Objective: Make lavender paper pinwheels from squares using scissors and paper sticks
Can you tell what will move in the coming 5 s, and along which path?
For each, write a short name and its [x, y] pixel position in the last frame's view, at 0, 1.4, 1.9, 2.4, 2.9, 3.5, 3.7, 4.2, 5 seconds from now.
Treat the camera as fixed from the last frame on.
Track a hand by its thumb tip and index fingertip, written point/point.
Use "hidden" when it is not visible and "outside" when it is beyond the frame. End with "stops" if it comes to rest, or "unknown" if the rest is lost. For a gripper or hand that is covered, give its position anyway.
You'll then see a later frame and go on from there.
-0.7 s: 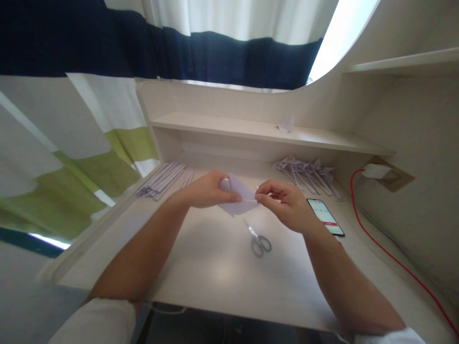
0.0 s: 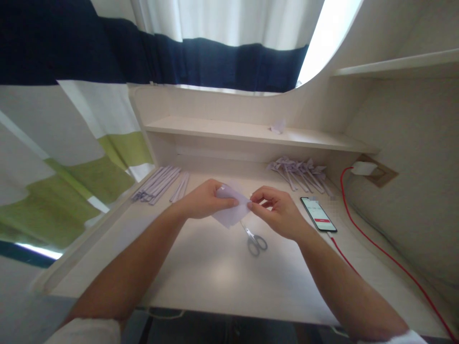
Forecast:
lavender paper square with diagonal cuts: [232, 206] [231, 221] [232, 223] [231, 223] stops
small thin pin with white tip: [250, 202] [253, 215] [252, 219] [249, 219] [248, 219] stops
left hand: [239, 203]/[235, 205] [236, 220]/[234, 221] [237, 221]/[236, 221] [242, 220]/[237, 224] [242, 220]/[237, 223] [242, 220]/[236, 222] stops
right hand: [251, 204]/[251, 207] [254, 218]/[255, 209] [254, 222]/[254, 218] [252, 222]/[253, 219] [253, 222]/[255, 220] [251, 224]/[252, 221] stops

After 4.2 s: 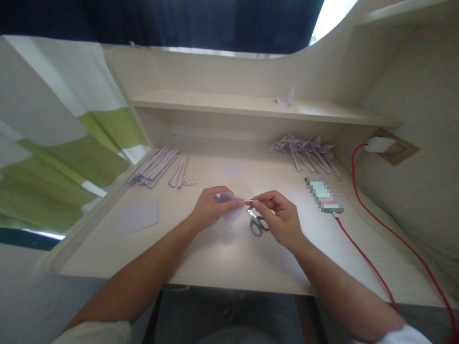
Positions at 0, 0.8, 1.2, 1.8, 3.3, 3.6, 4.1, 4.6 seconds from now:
left hand: [244, 202]/[236, 204] [242, 204]/[234, 205] [243, 203]/[234, 205] [243, 205]/[234, 205] [246, 212]/[237, 208] [246, 212]/[238, 208] [242, 204]/[237, 204] [242, 204]/[236, 203]
right hand: [254, 204]/[255, 201] [255, 207]/[255, 205] [254, 209]/[255, 206] [255, 208]/[255, 205] [251, 209]/[247, 207] [250, 209]/[249, 208] [254, 206]/[253, 205] [253, 208]/[252, 206]

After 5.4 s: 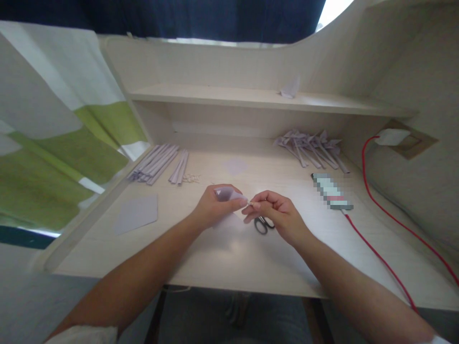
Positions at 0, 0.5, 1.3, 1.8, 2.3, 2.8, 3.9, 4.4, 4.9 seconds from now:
lavender paper square with diagonal cuts: [229, 198] [232, 203] [234, 207] [234, 206] [234, 207] [236, 208] [238, 209] stops
small thin pin with white tip: [250, 203] [253, 205] [255, 212] [255, 211] [255, 212] [255, 213] [251, 215] [255, 211] [255, 212]
left hand: [247, 203]/[241, 203] [250, 209]/[244, 206] [250, 211]/[245, 211] [251, 212]/[247, 211] [251, 212]/[247, 211] [251, 212]/[247, 211] [254, 217]/[246, 214] [254, 210]/[246, 202] [250, 210]/[246, 203]
right hand: [255, 204]/[255, 205] [258, 206]/[256, 206] [261, 213]/[260, 211] [261, 214]/[260, 211] [261, 213]/[257, 213] [258, 214]/[257, 213] [255, 218]/[253, 217] [262, 211]/[260, 209] [260, 213]/[260, 208]

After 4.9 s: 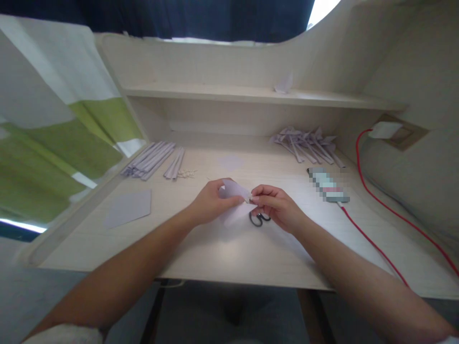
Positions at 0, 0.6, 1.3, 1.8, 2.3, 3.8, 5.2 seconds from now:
lavender paper square with diagonal cuts: [234, 196] [238, 211] [232, 217] [235, 206] stops
left hand: [244, 199]/[240, 193] [242, 204]/[241, 202] [237, 216]/[231, 215] [234, 195]/[232, 193] [237, 199]/[238, 199] [230, 193]/[235, 182] [243, 197]/[239, 203]
right hand: [254, 201]/[254, 197] [250, 204]/[249, 203] [245, 213]/[243, 214] [249, 200]/[247, 199] [247, 203]/[244, 202] [250, 202]/[248, 199] [252, 198]/[255, 196]

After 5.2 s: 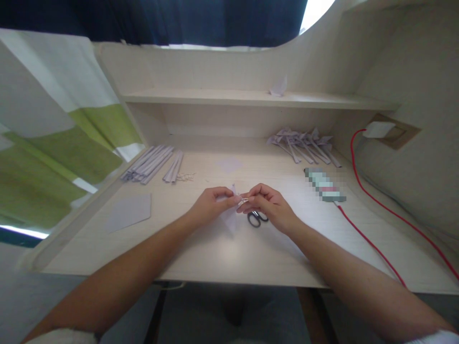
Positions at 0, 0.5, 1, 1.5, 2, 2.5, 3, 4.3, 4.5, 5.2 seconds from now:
lavender paper square with diagonal cuts: [233, 208] [233, 210] [233, 210] [236, 211] [233, 208] [236, 212] [238, 212] [239, 214] [239, 215] [236, 217]
left hand: [240, 198]/[236, 204] [240, 199]/[236, 203] [241, 200]/[235, 205] [242, 201]/[236, 206] [240, 202]/[230, 201] [239, 207]/[237, 207] [234, 206]/[237, 208] [236, 208]/[238, 207] [237, 210]/[238, 210] [232, 205]/[236, 205]
right hand: [249, 199]/[252, 197] [249, 199]/[250, 199] [248, 199]/[251, 199] [247, 202]/[246, 202] [245, 204]/[244, 205] [244, 205]/[243, 207] [246, 206]/[245, 205] [245, 207]/[243, 206] [245, 208]/[243, 207] [243, 213]/[244, 209]

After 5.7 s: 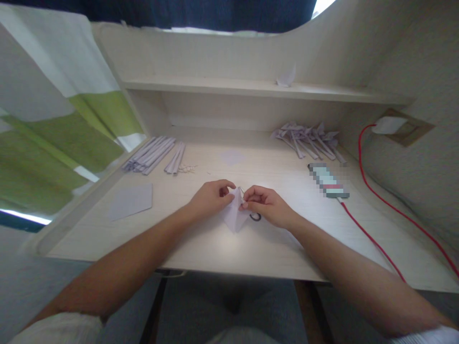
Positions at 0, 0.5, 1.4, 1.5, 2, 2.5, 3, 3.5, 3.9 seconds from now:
left hand: [231, 195]/[235, 189] [232, 193]/[239, 194] [238, 202]/[242, 200] [239, 203]/[243, 200] [239, 201]/[246, 200] [240, 199]/[246, 196] [239, 197]/[239, 194] [237, 200]/[240, 200] [237, 200]/[240, 201]

